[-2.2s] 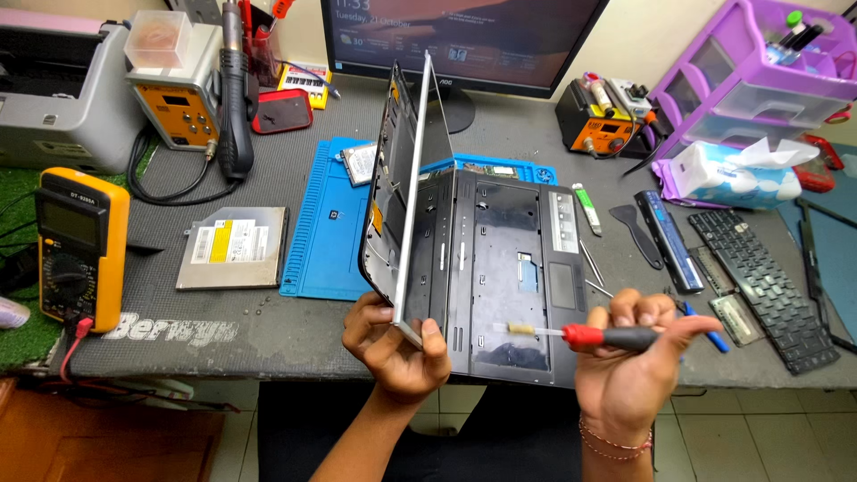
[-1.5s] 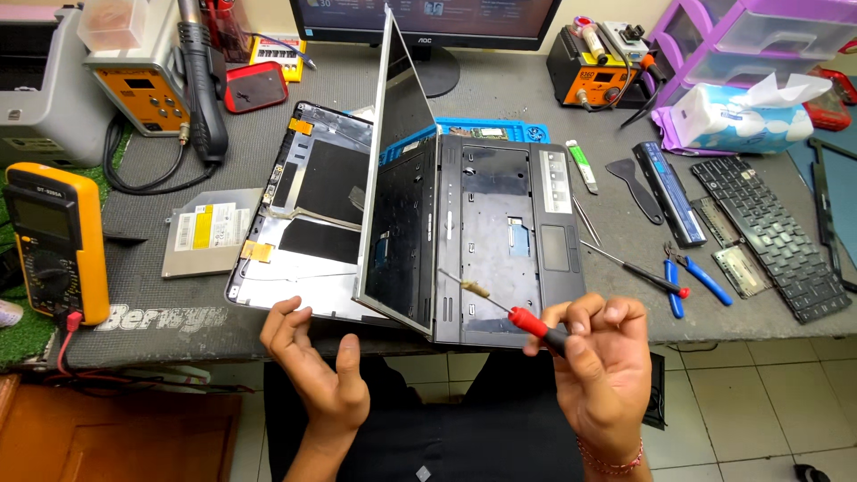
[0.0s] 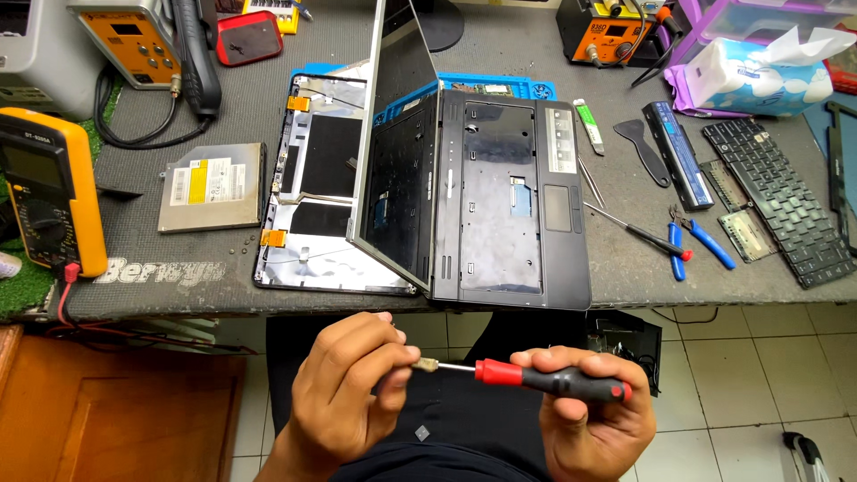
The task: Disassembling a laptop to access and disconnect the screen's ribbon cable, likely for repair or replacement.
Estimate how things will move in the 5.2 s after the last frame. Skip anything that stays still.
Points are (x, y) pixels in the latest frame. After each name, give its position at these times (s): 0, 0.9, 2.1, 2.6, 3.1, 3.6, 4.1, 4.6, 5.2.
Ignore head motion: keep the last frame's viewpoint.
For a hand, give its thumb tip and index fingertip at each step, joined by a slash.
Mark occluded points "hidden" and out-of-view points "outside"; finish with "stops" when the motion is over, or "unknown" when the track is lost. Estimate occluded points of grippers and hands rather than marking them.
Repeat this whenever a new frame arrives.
partly disassembled black laptop: (442, 187) (442, 187) (442, 187) (442, 187) (446, 193) (454, 183) (461, 162) (461, 142) (452, 128)
red and black screwdriver with taped shaft: (506, 374) (536, 375) (540, 383) (572, 370) (624, 300) (633, 307) (617, 267) (634, 211) (663, 195)
left hand: (398, 375)/(408, 349) (386, 359)/(390, 350) (396, 347)/(401, 345) (422, 378)/(409, 330) (429, 296)/(405, 286) (443, 276)/(426, 282) (462, 217)/(444, 207) (472, 175)/(442, 153) (460, 143)/(441, 144)
right hand: (571, 408)/(586, 369) (611, 400)/(626, 359) (598, 414)/(636, 414) (653, 409)/(669, 375) (675, 305)/(646, 285) (686, 309)/(653, 285) (686, 310)/(691, 283) (687, 268)/(712, 241) (759, 236)/(795, 211)

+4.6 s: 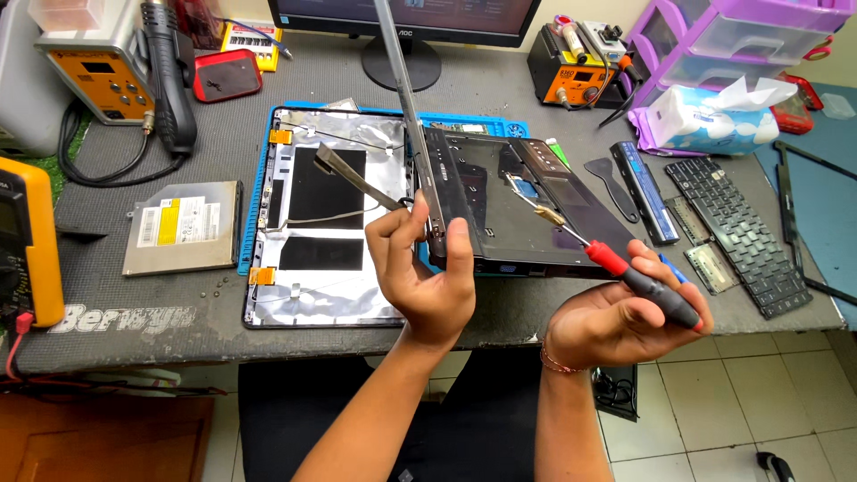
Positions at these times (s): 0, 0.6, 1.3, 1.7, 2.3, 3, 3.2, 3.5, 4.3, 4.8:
partly disassembled black laptop: (442, 190) (434, 179) (427, 172) (426, 171) (425, 168) (419, 169) (417, 169) (419, 170) stops
red and black screwdriver with taped shaft: (608, 260) (634, 251) (510, 223) (497, 227) (440, 236) (369, 276) (373, 274) (406, 265) (415, 264) (425, 272)
left hand: (453, 224)/(424, 203) (441, 195)/(423, 196) (438, 198)/(422, 206) (435, 198)/(418, 188) (434, 193)/(424, 191) (428, 184)/(395, 188) (430, 190)/(394, 191) (426, 196)/(398, 194) (427, 197)/(405, 190) (429, 204)/(407, 194)
right hand: (660, 318)/(680, 289) (723, 296)/(752, 268) (558, 291)/(641, 236) (521, 307)/(609, 250) (382, 269)/(437, 249) (282, 372)/(302, 248) outside/(409, 322) (414, 317)/(379, 326) (375, 325)/(486, 344) (398, 313)/(525, 389)

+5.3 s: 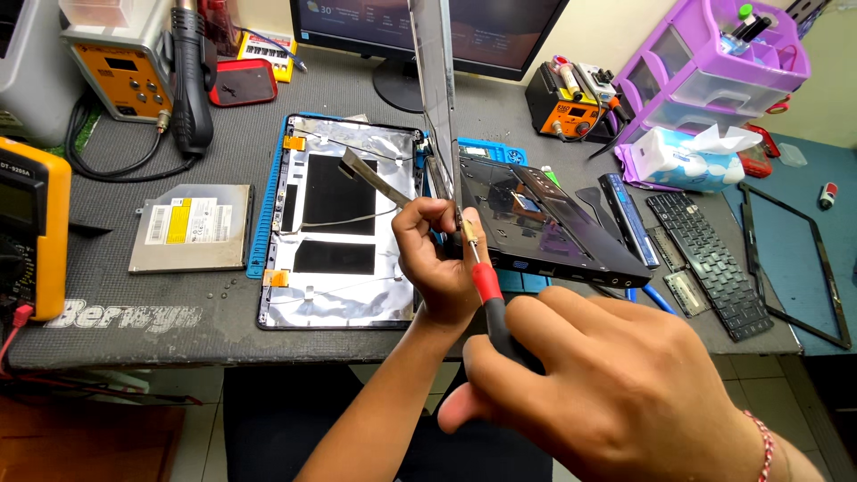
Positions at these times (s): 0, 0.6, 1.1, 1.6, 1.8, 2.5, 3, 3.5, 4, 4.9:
partly disassembled black laptop: (453, 190) (452, 192) (454, 193) (457, 193) (455, 192) (459, 192) (460, 194) (461, 197) (455, 214) (447, 241)
red and black screwdriver with taped shaft: (487, 285) (498, 281) (486, 284) (495, 263) (489, 270) (489, 270) (488, 290) (493, 283) (732, 350) (599, 351)
left hand: (469, 214)/(444, 207) (465, 224)/(443, 211) (472, 217)/(443, 213) (467, 228)/(441, 211) (475, 220)/(444, 211) (473, 217)/(443, 211) (474, 222)/(449, 216) (473, 220)/(446, 217) (448, 271)/(431, 270) (457, 363)/(436, 355)
right hand: (427, 394)/(512, 373) (459, 374)/(487, 341) (455, 362)/(526, 350) (506, 438)/(511, 382) (532, 379)/(471, 350) (485, 445)/(408, 394) (441, 416)/(531, 385) (469, 442)/(460, 390) outside/(823, 377) (570, 339)/(577, 321)

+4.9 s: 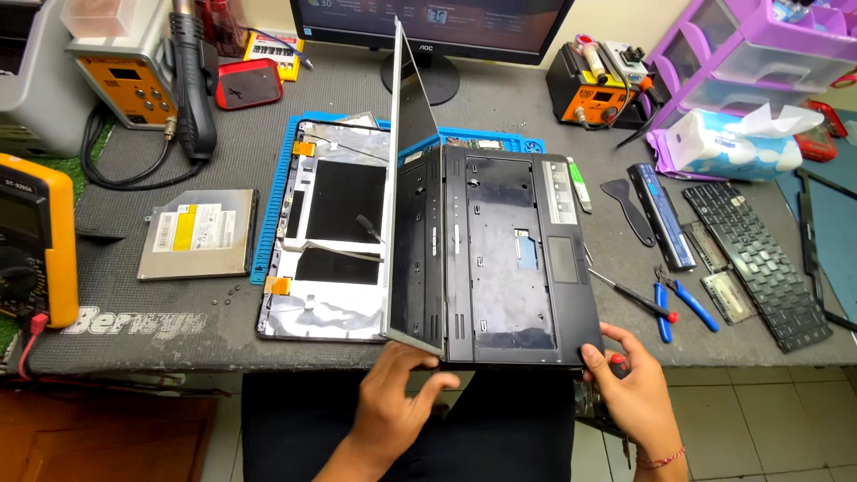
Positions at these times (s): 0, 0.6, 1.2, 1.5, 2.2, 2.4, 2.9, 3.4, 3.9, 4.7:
partly disassembled black laptop: (450, 244) (440, 242) (456, 244) (456, 244) (418, 237) (418, 238) (405, 250) (405, 246) (402, 238) (410, 235)
red and black screwdriver with taped shaft: (617, 361) (608, 361) (610, 363) (609, 372) (511, 418) (505, 415) (432, 456) (572, 173) (511, 151) (518, 153)
left hand: (455, 375)/(432, 367) (284, 329)/(235, 299) (444, 374)/(396, 280) (448, 328)/(436, 302) (285, 303)/(303, 282) (256, 311)/(286, 316) (239, 235)/(260, 225) (215, 225)/(235, 210) (211, 224)/(224, 187) (211, 217)/(228, 179)
right hand: (585, 348)/(594, 328) (581, 345)/(587, 330) (584, 344)/(591, 324) (583, 357)/(596, 334) (483, 403)/(477, 383) (473, 406)/(466, 384) (397, 450)/(399, 417) (547, 171)/(537, 170) (492, 160)/(494, 164) (499, 149)/(484, 145)

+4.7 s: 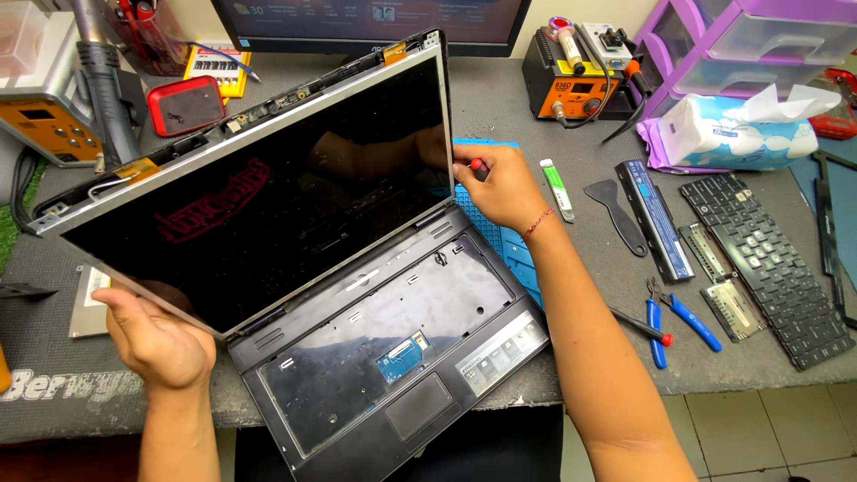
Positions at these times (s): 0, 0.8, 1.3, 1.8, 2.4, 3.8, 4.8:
partly disassembled black laptop: (354, 276) (350, 278) (349, 280) (354, 280) (355, 285) (354, 286) (351, 305)
red and black screwdriver with taped shaft: (478, 167) (476, 183) (470, 184) (473, 180) (468, 179) (490, 154) (488, 465)
left hand: (95, 293)/(130, 236) (86, 281)/(126, 239) (72, 269)/(122, 209) (69, 269)/(122, 241) (236, 331)/(190, 284) (158, 318)/(173, 279) (184, 374)/(164, 355)
right hand: (457, 165)/(440, 162) (453, 210)/(444, 163) (449, 208)/(444, 172) (453, 211)/(445, 181) (453, 212)/(457, 192) (438, 165)/(473, 100) (453, 449)/(439, 447)

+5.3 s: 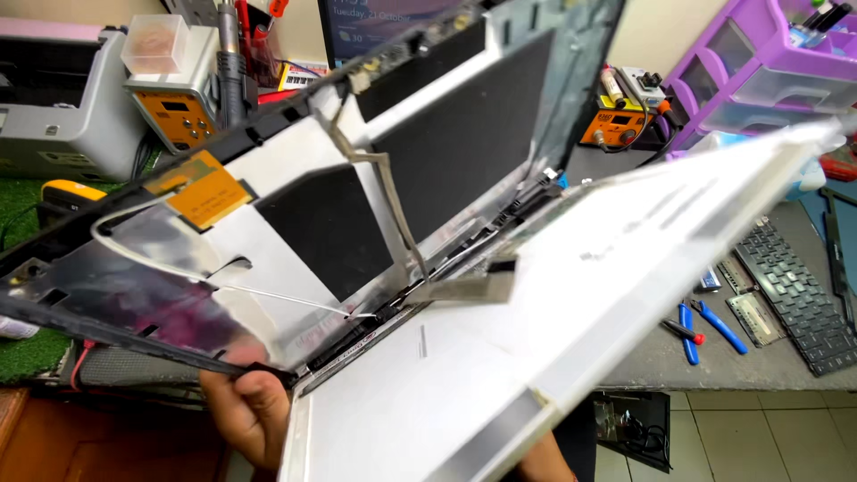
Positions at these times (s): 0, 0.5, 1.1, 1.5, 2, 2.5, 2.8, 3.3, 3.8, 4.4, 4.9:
partly disassembled black laptop: (422, 295) (460, 269) (463, 263) (465, 263) (459, 257) (464, 247) (465, 251) (466, 262) (457, 262) (460, 261) (466, 264)
red and black screwdriver with taped shaft: (520, 419) (498, 411) (487, 428) (590, 223) (533, 158) (611, 336) (602, 379) (555, 403) (568, 254) (538, 319) (536, 237)
left hand: (245, 382)/(259, 351) (292, 270)/(268, 239) (340, 192)/(361, 196) (339, 194)/(360, 188) (340, 198)/(361, 190) (344, 209)/(359, 202) (343, 219)/(354, 229) (346, 226)/(366, 208) (337, 220)/(360, 228) stops
right hand: (490, 382)/(482, 363) (469, 398)/(470, 438) (453, 405)/(443, 447) (553, 190)/(560, 146) (508, 134)/(499, 130) (544, 315)/(500, 308) (528, 371)/(494, 358) (495, 392)/(492, 363) (491, 267)/(482, 261) (473, 322)/(469, 309) (505, 241)/(493, 226)

